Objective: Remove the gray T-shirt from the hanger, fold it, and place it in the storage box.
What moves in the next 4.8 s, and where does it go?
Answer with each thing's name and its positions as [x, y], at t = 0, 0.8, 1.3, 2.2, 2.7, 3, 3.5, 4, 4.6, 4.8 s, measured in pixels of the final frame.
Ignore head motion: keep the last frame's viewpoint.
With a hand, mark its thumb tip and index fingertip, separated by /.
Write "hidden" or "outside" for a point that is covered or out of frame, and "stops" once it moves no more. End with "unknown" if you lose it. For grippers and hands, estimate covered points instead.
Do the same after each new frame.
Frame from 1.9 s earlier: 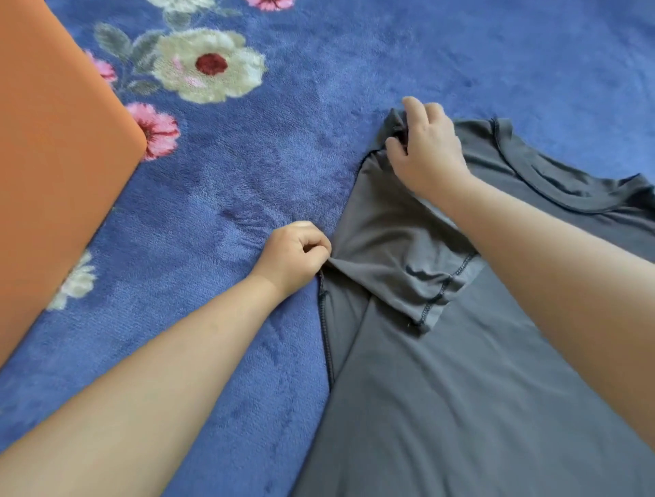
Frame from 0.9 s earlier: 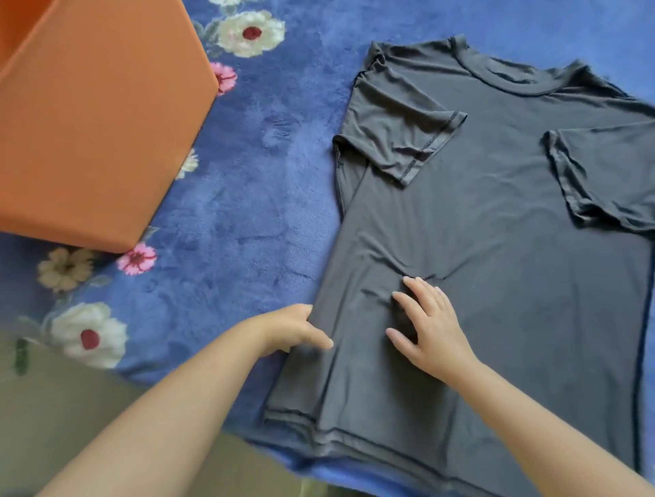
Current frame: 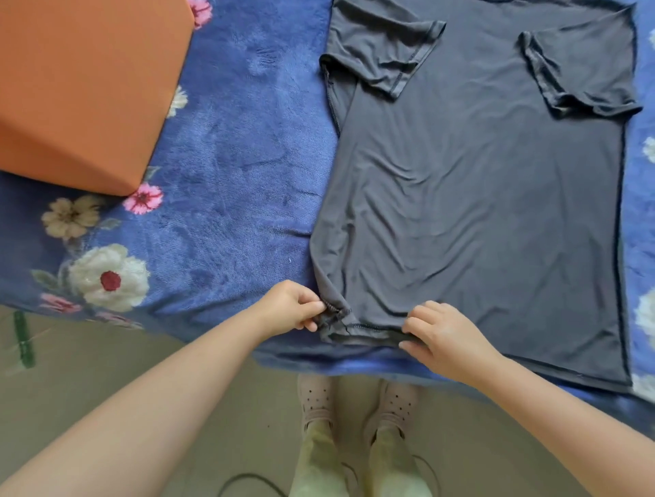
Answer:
gray T-shirt: [481, 174] [484, 171] [479, 166] [468, 169] [473, 172] [498, 176] [506, 179] [487, 182] [486, 187] [479, 188]
left hand: [318, 305]/[315, 320] [328, 315]/[318, 283] [308, 305]/[318, 296] [313, 320]/[321, 315] [444, 390]/[451, 351] [459, 356]/[466, 332] [438, 387]/[461, 359] [418, 357]/[423, 344] [332, 323]/[336, 325] [306, 330]/[313, 330]
right hand: [403, 340]/[411, 334] [422, 311]/[424, 330] [430, 325]/[419, 297] [510, 387]/[515, 338] [580, 390]/[597, 386] outside [646, 408]/[637, 400] [647, 411]/[626, 406] [594, 406]/[571, 375] [614, 381]/[609, 368]

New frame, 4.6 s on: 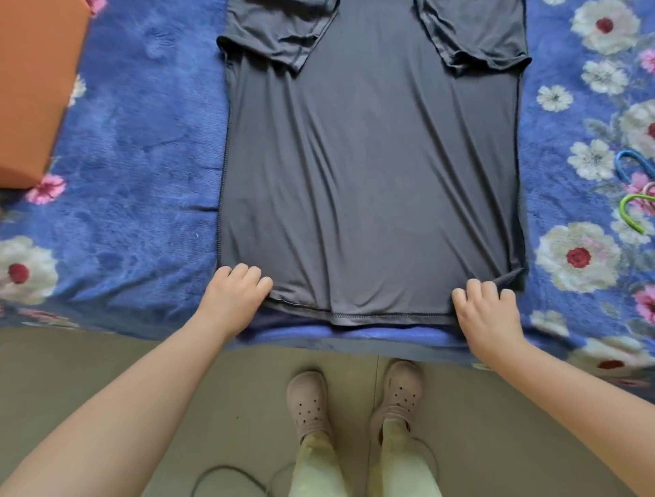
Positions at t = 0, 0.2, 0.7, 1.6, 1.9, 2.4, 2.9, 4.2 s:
gray T-shirt: [374, 143] [367, 145] [364, 144] [380, 144] [391, 140] [384, 124] [374, 131] [388, 48]
left hand: [239, 290]/[248, 293] [219, 302]/[224, 300] [233, 304]/[246, 290] [366, 313]/[372, 303] [301, 334]/[322, 309] [245, 267]/[262, 259] [214, 249]/[192, 262] outside
right hand: [500, 345]/[477, 318] [517, 319]/[508, 307] [511, 335]/[518, 348] [545, 325]/[558, 323] [555, 312]/[550, 294] [533, 289]/[514, 288] [538, 265]/[551, 281] outside

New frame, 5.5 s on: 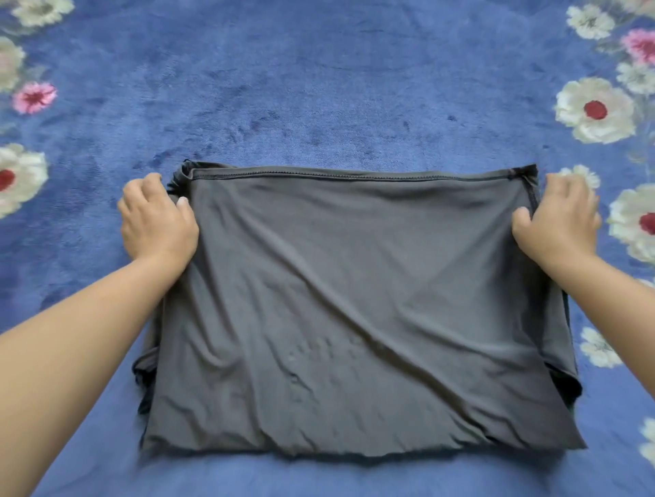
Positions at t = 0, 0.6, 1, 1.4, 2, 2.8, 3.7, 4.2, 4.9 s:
gray T-shirt: [360, 313] [355, 316] [353, 308] [346, 301] [356, 300] [356, 312] [352, 303] [354, 313] [397, 321]
left hand: [178, 202]/[153, 179] [201, 197]/[183, 177] [223, 230]/[209, 204] [302, 417]/[287, 377] [280, 413]/[265, 366] [129, 427]/[134, 442] [263, 363]/[259, 332] [352, 302]/[359, 281] [520, 212]/[522, 208]
right hand: [523, 209]/[548, 189] [458, 282]/[463, 254] [484, 272]/[488, 244] [543, 391]/[562, 427] [567, 416]/[564, 416] [438, 440]/[446, 389] [534, 301]/[545, 301] [545, 321]/[566, 322] [544, 415]/[520, 397]

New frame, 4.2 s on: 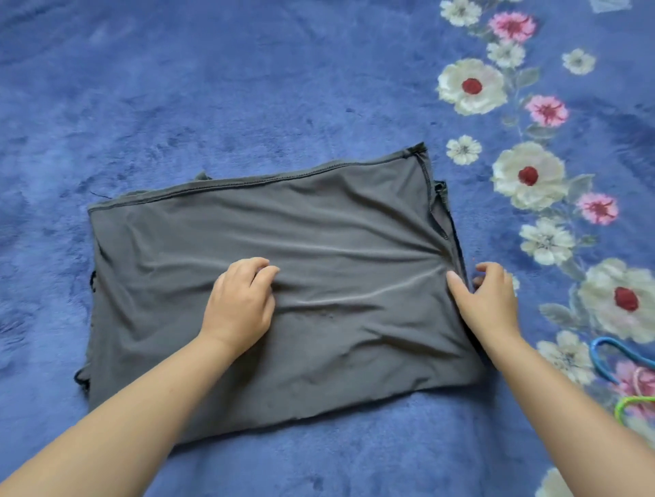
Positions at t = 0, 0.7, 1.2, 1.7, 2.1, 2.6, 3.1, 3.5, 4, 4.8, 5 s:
gray T-shirt: [287, 297] [323, 297] [229, 301] [189, 310] [185, 311] [192, 308] [183, 300] [188, 234] [199, 231] [204, 230] [196, 231]
left hand: [270, 284]/[277, 265] [410, 182]/[417, 180] [187, 202]/[212, 194] [84, 235]/[108, 231] [70, 295]/[105, 278] [103, 378]/[161, 352] [106, 357]/[139, 348] [116, 209]/[120, 209] [117, 215]/[100, 197] [132, 220]/[104, 222] [130, 235]/[132, 236]
right hand: [449, 274]/[470, 273] [447, 353]/[436, 344] [271, 395]/[280, 392] [132, 417]/[133, 420] [145, 438]/[140, 410] [280, 331]/[243, 325] [251, 347]/[239, 316] [255, 219]/[252, 227] [286, 197]/[285, 222] [264, 190]/[300, 181] [258, 231]/[268, 226]

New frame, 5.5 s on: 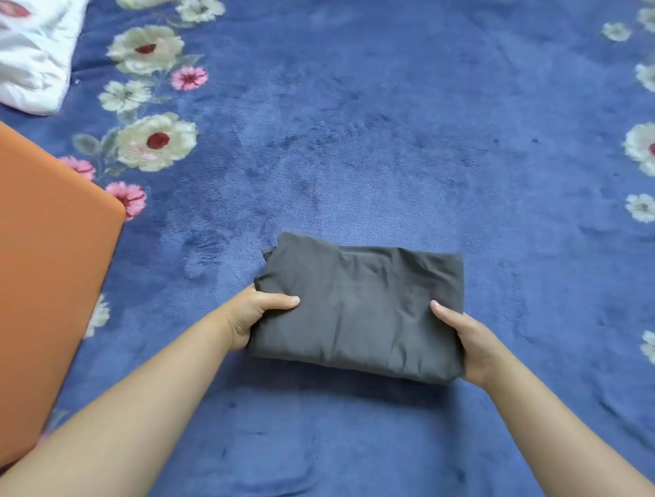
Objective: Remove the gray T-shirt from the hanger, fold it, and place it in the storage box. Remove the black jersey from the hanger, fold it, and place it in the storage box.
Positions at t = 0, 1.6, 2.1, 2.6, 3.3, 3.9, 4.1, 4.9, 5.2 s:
gray T-shirt: [358, 309] outside outside [37, 241] hidden hidden hidden hidden hidden
left hand: [297, 306]/[306, 287] outside outside outside unknown

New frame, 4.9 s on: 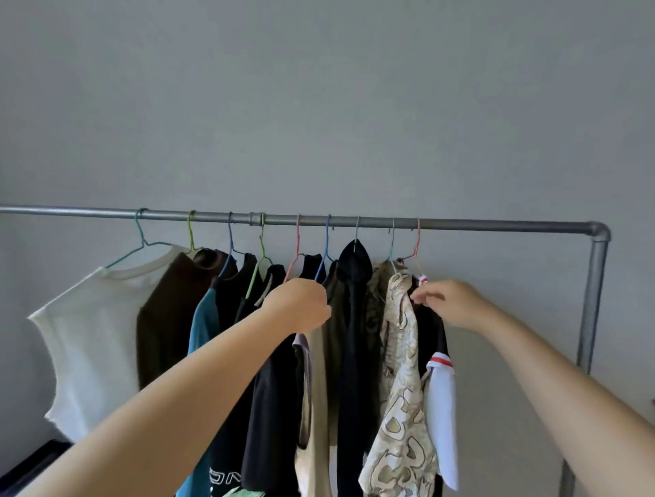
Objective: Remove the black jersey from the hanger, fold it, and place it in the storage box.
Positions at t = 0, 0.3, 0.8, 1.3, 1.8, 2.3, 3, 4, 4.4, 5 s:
black jersey with red and white trim: [435, 384] [435, 384] [435, 384] [447, 320] [505, 311] [537, 401] outside hidden hidden hidden
coral pink hanger: [416, 256] [416, 256] [416, 256] [426, 255] [461, 247] [475, 309] [305, 445] outside [118, 408] outside
left hand: [320, 301]/[312, 313] [391, 270]/[380, 279] [408, 276]/[395, 262] [378, 286]/[380, 260] [412, 274]/[394, 252] [400, 320]/[389, 337] unknown
right hand: [429, 297]/[412, 300] [440, 273]/[434, 271] [424, 262]/[413, 258] [419, 260]/[419, 253] [444, 243]/[450, 250] [487, 282]/[494, 310] [257, 370]/[289, 422] [43, 368]/[98, 376] [134, 316]/[142, 308] outside

